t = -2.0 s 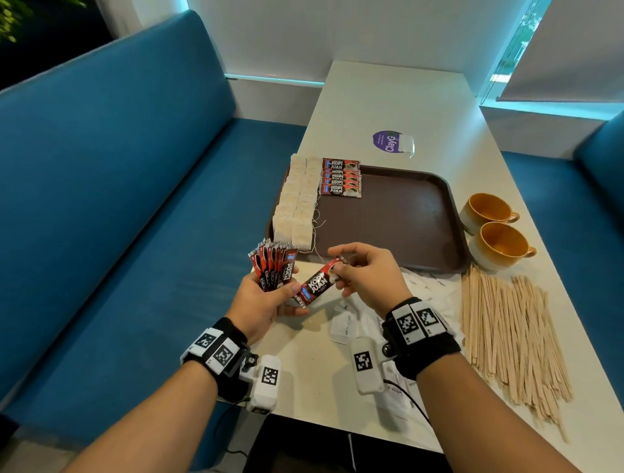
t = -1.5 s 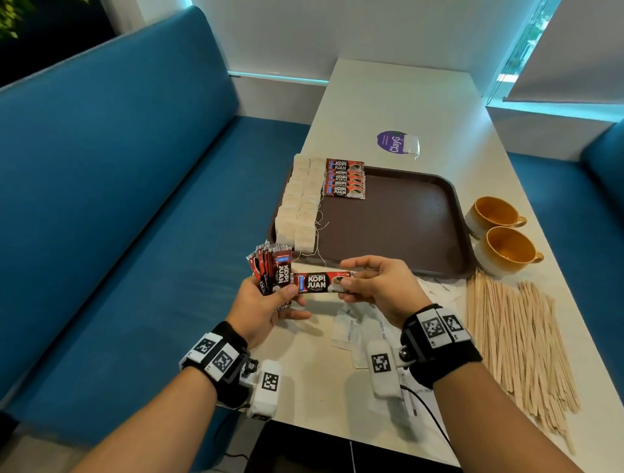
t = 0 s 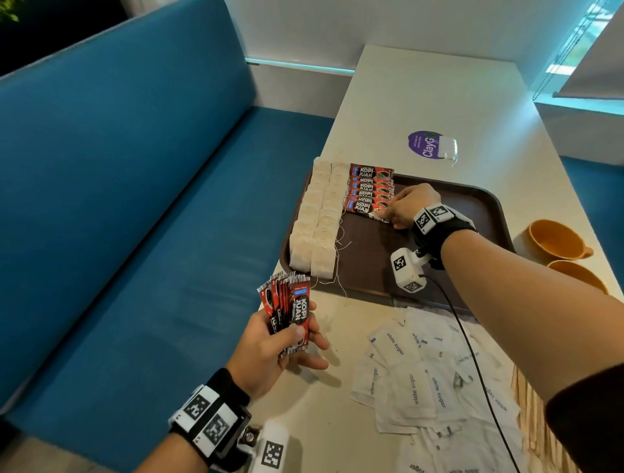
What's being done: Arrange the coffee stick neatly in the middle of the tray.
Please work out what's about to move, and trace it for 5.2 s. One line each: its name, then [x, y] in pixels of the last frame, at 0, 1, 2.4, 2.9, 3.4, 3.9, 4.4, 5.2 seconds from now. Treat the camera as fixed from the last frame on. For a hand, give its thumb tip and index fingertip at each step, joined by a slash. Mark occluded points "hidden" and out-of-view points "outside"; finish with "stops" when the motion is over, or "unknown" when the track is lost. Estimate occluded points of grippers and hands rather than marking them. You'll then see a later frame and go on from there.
Kopi Juan coffee stick: [301, 310] [320, 305] [339, 320] [380, 209] [368, 216] stops
Kopi Juan coffee stick: hidden hidden hidden hidden hidden hidden [307, 306] [338, 334]
left hand: [304, 328]/[313, 307] [316, 327]/[316, 309] [318, 326]/[316, 316] [312, 318]/[315, 310] [312, 319]/[316, 311] [309, 325]/[314, 309] [311, 326]/[314, 311] [305, 313]/[311, 317]
right hand: [376, 217]/[388, 211] [349, 297]/[353, 283] [362, 322]/[361, 310] [395, 214]/[399, 207] [381, 221]/[391, 217] [379, 219]/[392, 217] [388, 227]/[388, 227] [355, 346]/[349, 329]

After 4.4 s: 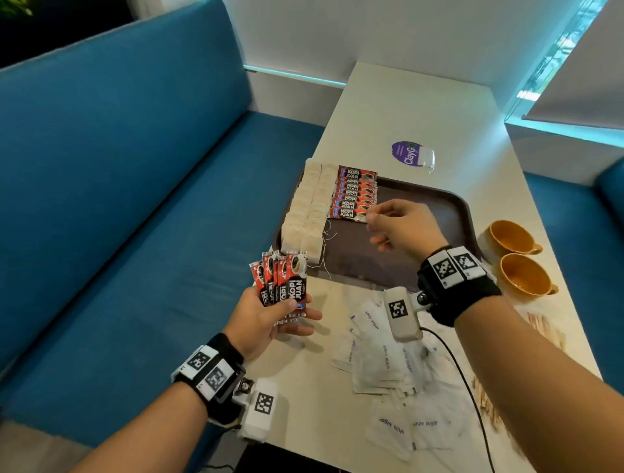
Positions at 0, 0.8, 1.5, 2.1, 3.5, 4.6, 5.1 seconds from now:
Kopi Juan coffee stick: [296, 285] [323, 307] [369, 205] [349, 222] [353, 219] stops
Kopi Juan coffee stick: hidden hidden [294, 285] [295, 285] [331, 323] [352, 229] [350, 227]
left hand: [300, 301]/[302, 289] [295, 287]/[300, 293] [293, 297]/[303, 285] [296, 298]/[302, 285] [301, 298]/[299, 307] [278, 289]/[290, 281] [287, 286]/[289, 288]
right hand: [369, 217]/[369, 218] [337, 318]/[332, 302] [382, 214]/[386, 205] [361, 227]/[365, 220] [349, 336]/[346, 316] [368, 236]/[366, 225] [362, 233]/[368, 223]

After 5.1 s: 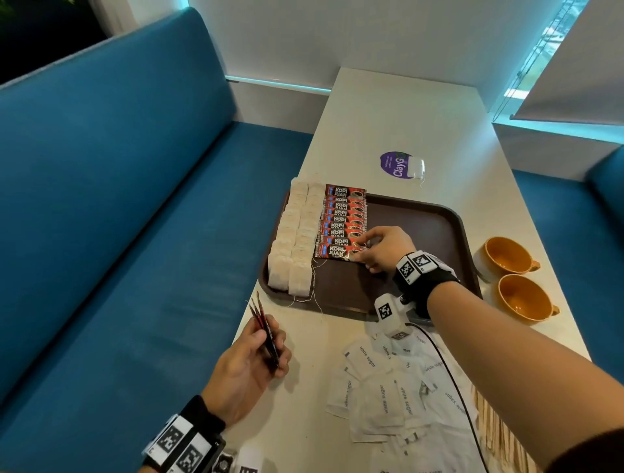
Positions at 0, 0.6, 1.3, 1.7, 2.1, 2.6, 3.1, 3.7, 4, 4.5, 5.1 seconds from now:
bunch of red coffee sticks: [264, 332] [273, 331] [288, 350] [273, 340] [262, 334] [262, 335] [265, 331] [266, 330] [266, 330] [273, 327] hidden
Kopi Juan coffee stick: hidden hidden [306, 351] [316, 330] [309, 345] [330, 322] [340, 258] stops
left hand: [272, 333]/[275, 330] [284, 344]/[284, 337] [299, 361]/[300, 337] [286, 349]/[294, 335] [295, 354]/[287, 329] [283, 341]/[285, 326] [275, 346]/[288, 322] [278, 346]/[288, 320] [278, 347]/[289, 321] [280, 342]/[291, 321] [287, 333]/[300, 338]
right hand: [352, 258]/[358, 247] [320, 316]/[322, 311] [311, 347]/[317, 334] [339, 335]/[336, 326] [342, 355]/[322, 347] [348, 334]/[350, 318] [356, 261]/[356, 251] [360, 250]/[369, 246] [366, 249]/[362, 249] [355, 262]/[353, 255] [323, 317]/[319, 310]

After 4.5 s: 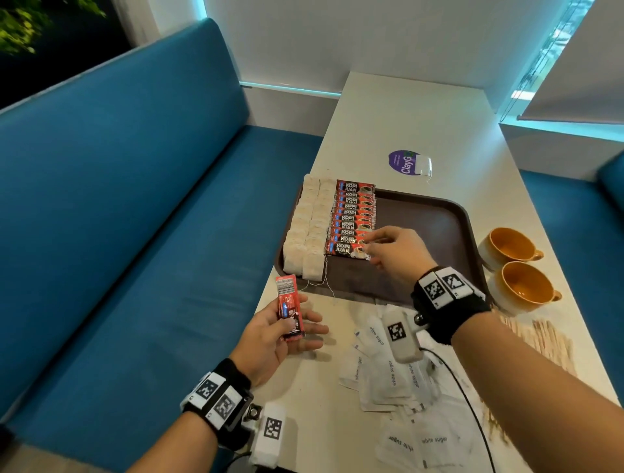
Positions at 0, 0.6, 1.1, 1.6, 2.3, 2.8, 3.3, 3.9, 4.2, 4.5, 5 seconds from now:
Kopi Juan coffee stick: hidden [327, 293] [315, 324] [339, 287] [348, 257] stops
Kopi Juan coffee stick: hidden [292, 307] [288, 304] [285, 301] [290, 307] [315, 308] [333, 325] [339, 341] [350, 295] [357, 266] [349, 267]
left hand: [296, 321]/[307, 302] [303, 310]/[315, 317] [310, 325]/[312, 312] [303, 318]/[309, 310] [286, 320]/[312, 304] [303, 330]/[309, 305] [310, 332]/[305, 317] [319, 332]/[305, 324] [317, 298]/[311, 292] [340, 302]/[343, 279] [355, 305]/[343, 272]
right hand: [366, 249]/[365, 243] [338, 295]/[333, 289] [322, 341]/[327, 327] [355, 302]/[357, 282] [363, 260]/[364, 252] [360, 265]/[370, 256] [344, 295]/[346, 295] [372, 353]/[358, 340] [379, 304]/[375, 291] [379, 272]/[375, 265] [373, 262]/[375, 257]

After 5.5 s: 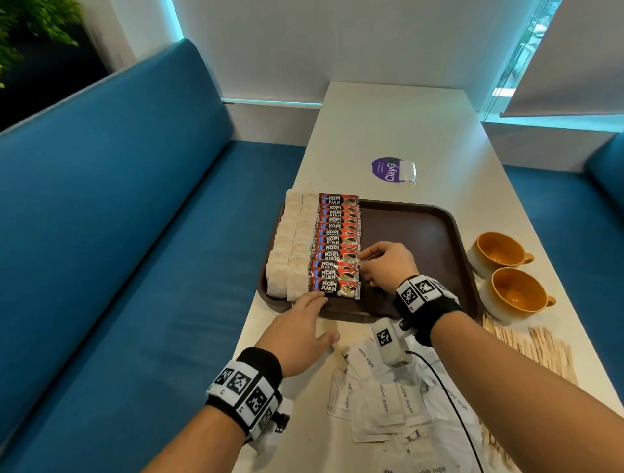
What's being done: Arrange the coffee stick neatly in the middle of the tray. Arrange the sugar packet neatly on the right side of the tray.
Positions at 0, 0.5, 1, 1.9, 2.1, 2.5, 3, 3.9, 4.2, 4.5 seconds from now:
wooden stirrer: hidden hidden hidden [444, 365] [442, 366] [485, 387] hidden hidden hidden hidden
pile of white sugar packets: [398, 402] [398, 402] [421, 414] [392, 431] [395, 436] [400, 442] [408, 460] stops
white sugar packet: hidden hidden hidden hidden hidden hidden [426, 423] [438, 420] [375, 450] [333, 439]
bunch of white sugar packets: hidden hidden hidden hidden hidden hidden hidden [345, 423] [359, 452] [328, 445]
left hand: [339, 327]/[327, 291] [343, 327]/[333, 292] [412, 402]/[417, 348] outside/[442, 381] outside/[431, 369] outside/[429, 386] [392, 418]/[392, 400] [354, 419]/[352, 397] [354, 372]/[399, 410] [342, 443]/[362, 387]
right hand: [364, 265]/[362, 260] [363, 263]/[361, 257] [464, 322]/[460, 314] [485, 424]/[470, 393] [468, 414]/[433, 365] [492, 411]/[468, 379] [414, 449]/[426, 407] [459, 400]/[443, 399] [392, 418]/[378, 417] [377, 399]/[374, 394]

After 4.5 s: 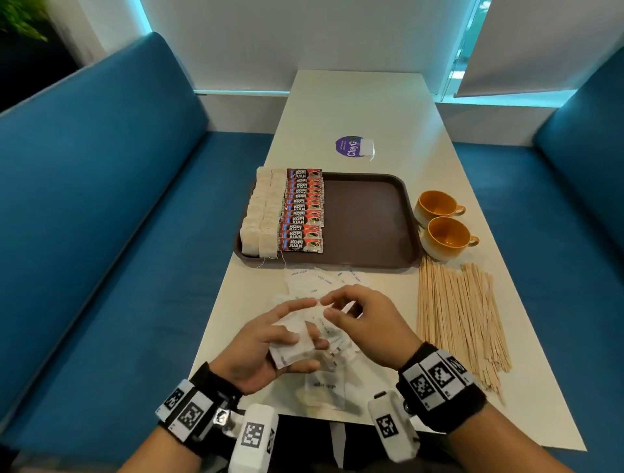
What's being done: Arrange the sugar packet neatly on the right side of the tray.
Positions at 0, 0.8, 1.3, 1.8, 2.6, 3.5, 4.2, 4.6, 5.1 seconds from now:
bunch of white sugar packets: [289, 345] [302, 326] [299, 332] [298, 333] [296, 329] [283, 317] [276, 317] [261, 312] [274, 295]
bunch of white sugar packets: hidden hidden [368, 322] [369, 326] [370, 338] [367, 314] [317, 312] [327, 309] [347, 289]
left hand: [298, 341]/[316, 305] [319, 327]/[302, 305] [314, 340]/[297, 330] [311, 339]/[303, 325] [311, 343]/[301, 331] [299, 328]/[292, 318] [283, 327]/[282, 317] [272, 323]/[270, 312] [280, 286]/[283, 280]
right hand: [326, 310]/[323, 306] [334, 391]/[335, 379] [366, 329]/[368, 301] [368, 330]/[375, 317] [368, 349]/[361, 325] [370, 319]/[365, 304] [319, 314]/[314, 304] [327, 321]/[326, 309] [347, 293]/[346, 276]

